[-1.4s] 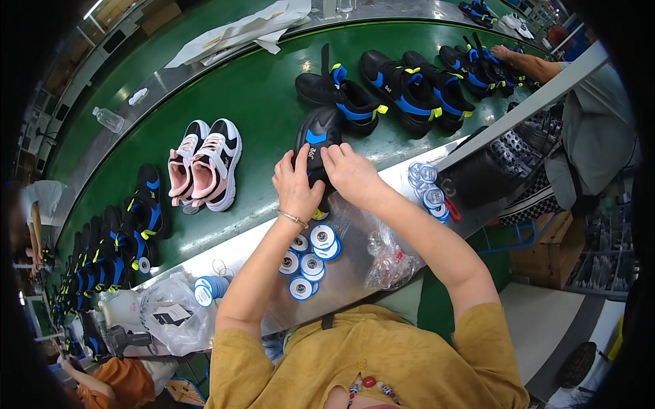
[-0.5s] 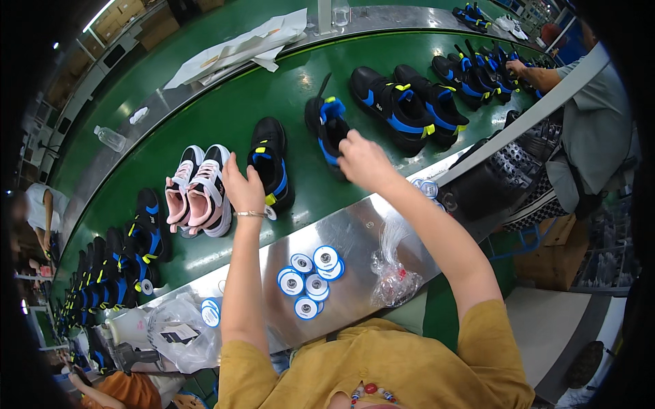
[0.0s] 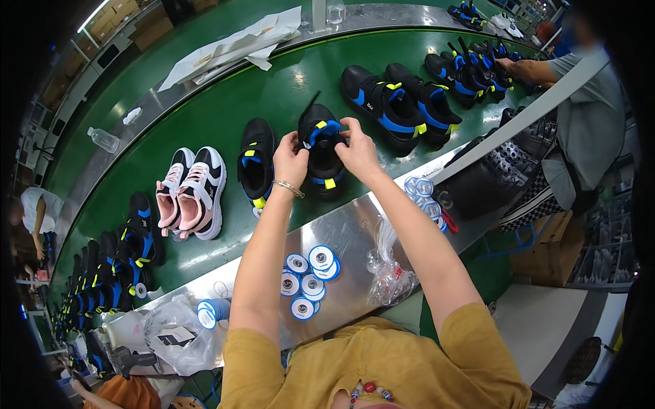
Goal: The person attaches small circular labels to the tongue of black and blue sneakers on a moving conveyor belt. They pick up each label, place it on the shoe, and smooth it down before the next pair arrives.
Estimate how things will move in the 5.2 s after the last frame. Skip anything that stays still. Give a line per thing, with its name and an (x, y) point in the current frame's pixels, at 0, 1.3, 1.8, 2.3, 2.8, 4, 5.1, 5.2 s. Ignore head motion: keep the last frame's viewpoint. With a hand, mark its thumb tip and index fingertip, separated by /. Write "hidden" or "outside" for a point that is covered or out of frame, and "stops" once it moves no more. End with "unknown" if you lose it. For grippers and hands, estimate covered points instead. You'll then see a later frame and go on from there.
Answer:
black and blue sneaker: (322, 151) (320, 163) (314, 162) (313, 158) (303, 163) (291, 178) stops
left hand: (304, 149)/(297, 131) (304, 168)/(306, 159) (290, 168)/(290, 158) (307, 173)/(312, 165) (280, 185)/(285, 176) (392, 264)/(389, 244) (392, 249)/(382, 230) (393, 249)/(383, 230)
right hand: (339, 144)/(343, 123) (326, 155)/(319, 149) (321, 167)/(314, 149) (320, 120)/(319, 121) (322, 180)/(321, 176) (382, 210)/(384, 206) (337, 195)/(339, 196) (337, 193)/(340, 194)

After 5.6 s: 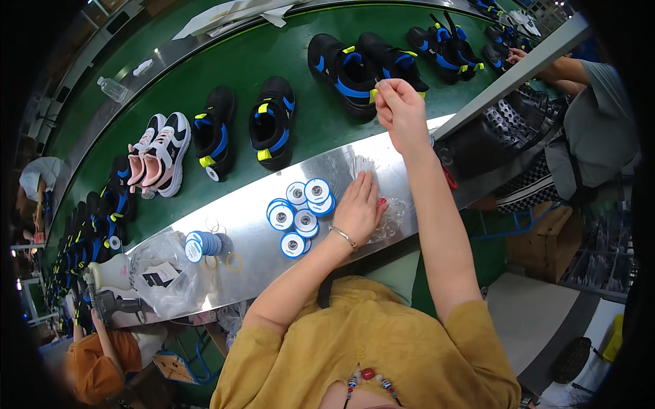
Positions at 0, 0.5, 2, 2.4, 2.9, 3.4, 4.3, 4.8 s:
round blue and white label: hidden hidden hidden (400, 134) (391, 123) (382, 123) (366, 122) (363, 122)
thin clear plastic tag fastener: (377, 82) (381, 155) (356, 171) (387, 119) (375, 116) (358, 119) (367, 110) (351, 109)
left hand: (381, 204)/(376, 184) (325, 191)/(313, 173) (354, 162)/(349, 174) (363, 107)/(360, 106) (353, 116)/(354, 118) (350, 120)/(351, 122) (358, 114)/(357, 115) (343, 116)/(348, 108)
right hand: (379, 89)/(376, 93) (384, 156)/(381, 156) (363, 174)/(363, 173) (396, 126)/(395, 127) (386, 119)/(386, 119) (366, 121)/(365, 120) (374, 106)/(372, 106) (356, 110)/(359, 110)

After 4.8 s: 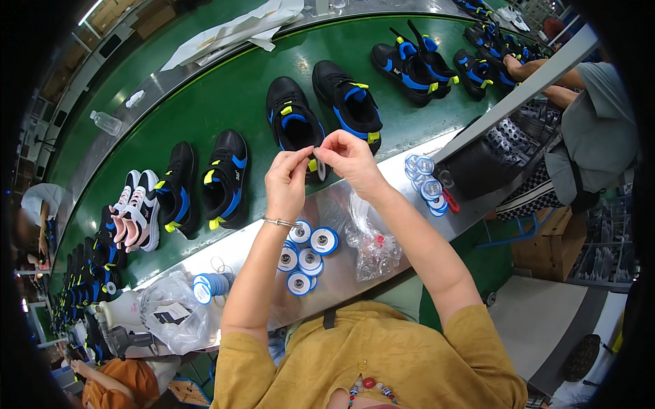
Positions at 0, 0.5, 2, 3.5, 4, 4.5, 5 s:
round blue and white label: (321, 170) (317, 173) (268, 261) stops
thin clear plastic tag fastener: hidden hidden hidden (357, 198) (365, 208) (372, 215) (361, 220)
left hand: (306, 159)/(310, 149) (303, 164)/(308, 146) (392, 246)/(389, 220) (359, 220)/(364, 224) (308, 219)/(309, 214) (308, 212)/(302, 203) (296, 195)/(291, 196)
right hand: (317, 151)/(322, 150) (308, 157)/(311, 157) (370, 179)/(375, 180) (365, 197)/(365, 202) (403, 203)/(390, 196) (378, 212)/(372, 212) (366, 219)/(361, 219)

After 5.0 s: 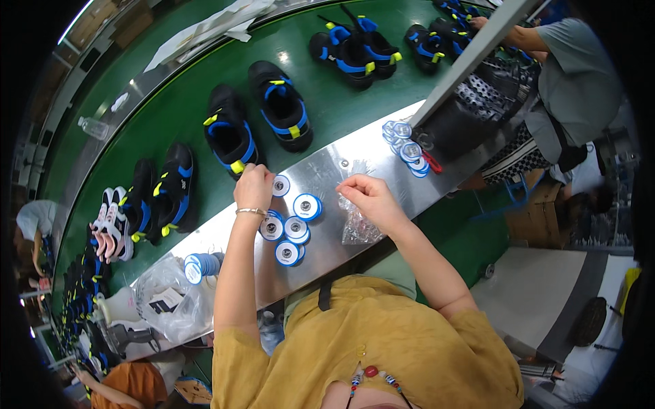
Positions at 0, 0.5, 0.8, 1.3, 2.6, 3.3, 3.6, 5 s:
round blue and white label: (278, 185) (251, 189) (242, 186) (278, 205) (284, 202) (271, 203) (272, 202) hidden
left hand: (272, 174)/(268, 176) (253, 187)/(243, 181) (244, 176)/(242, 188) (281, 208)/(277, 217) (259, 195)/(257, 184) (270, 190)/(270, 187) (275, 190)/(277, 188) (274, 202)/(274, 198)
right hand: (342, 190)/(337, 190) (304, 195)/(304, 196) (299, 191)/(301, 191) (283, 194)/(287, 195) (291, 196)/(297, 197) (292, 203)/(299, 206) (290, 200)/(295, 204) (283, 213)/(282, 206)

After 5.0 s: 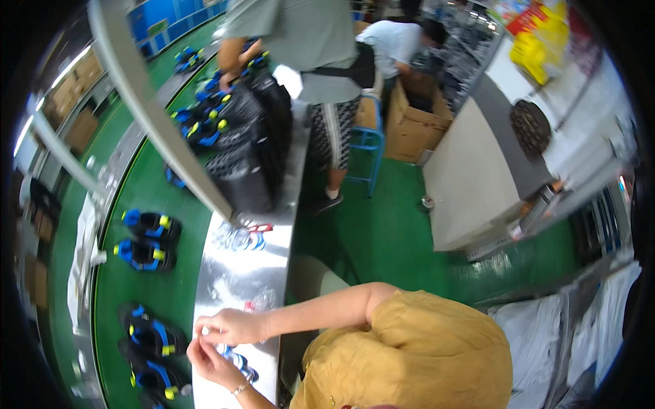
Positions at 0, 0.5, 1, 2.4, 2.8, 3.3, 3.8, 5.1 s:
black and blue sneaker: (144, 255) (144, 255) (138, 256) (163, 274) (156, 276) stops
thin clear plastic tag fastener: hidden (214, 330) hidden (188, 277) (177, 275) (182, 277) (177, 281) (183, 287)
left hand: (201, 338)/(199, 335) (210, 335)/(211, 334) (166, 255)/(154, 245) (186, 287)/(188, 287) (183, 278)/(185, 276) (182, 280)/(185, 280) (181, 290)/(175, 279) (182, 288)/(171, 281)
right hand: (206, 340)/(204, 337) (223, 327)/(219, 326) (203, 283)/(204, 281) (195, 274)/(192, 273) (177, 272)/(177, 271) (180, 275)/(182, 273) (179, 280)/(180, 279) (182, 284)/(183, 283)

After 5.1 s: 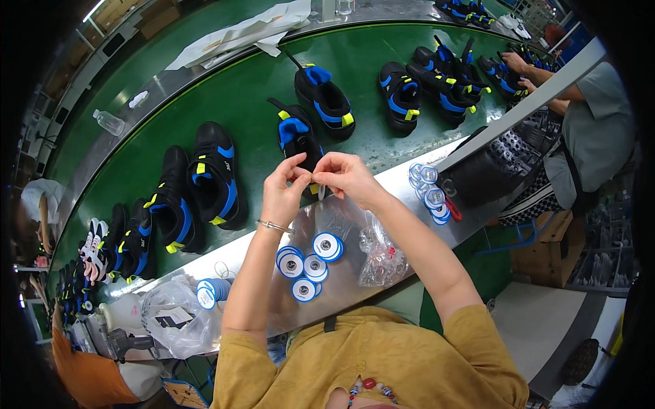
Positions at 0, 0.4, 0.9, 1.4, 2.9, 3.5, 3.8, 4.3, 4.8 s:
black and blue sneaker: (299, 141) (299, 141) (304, 155) (300, 155) (307, 154) (316, 153) (312, 151) (304, 156) (279, 161)
left hand: (308, 176)/(305, 157) (303, 168)/(298, 155) (283, 145)/(297, 130) (283, 146)/(293, 135) (295, 162)/(278, 142) (311, 175)/(290, 142) (312, 180)/(293, 143) (311, 181)/(288, 146) (276, 173)/(264, 150)
right hand: (317, 176)/(318, 175) (317, 168)/(315, 168) (325, 139)/(328, 118) (312, 148)/(310, 143) (316, 157)/(310, 151) (355, 144)/(360, 133) (334, 153)/(327, 141) (323, 173)/(311, 152) (331, 142)/(324, 123)

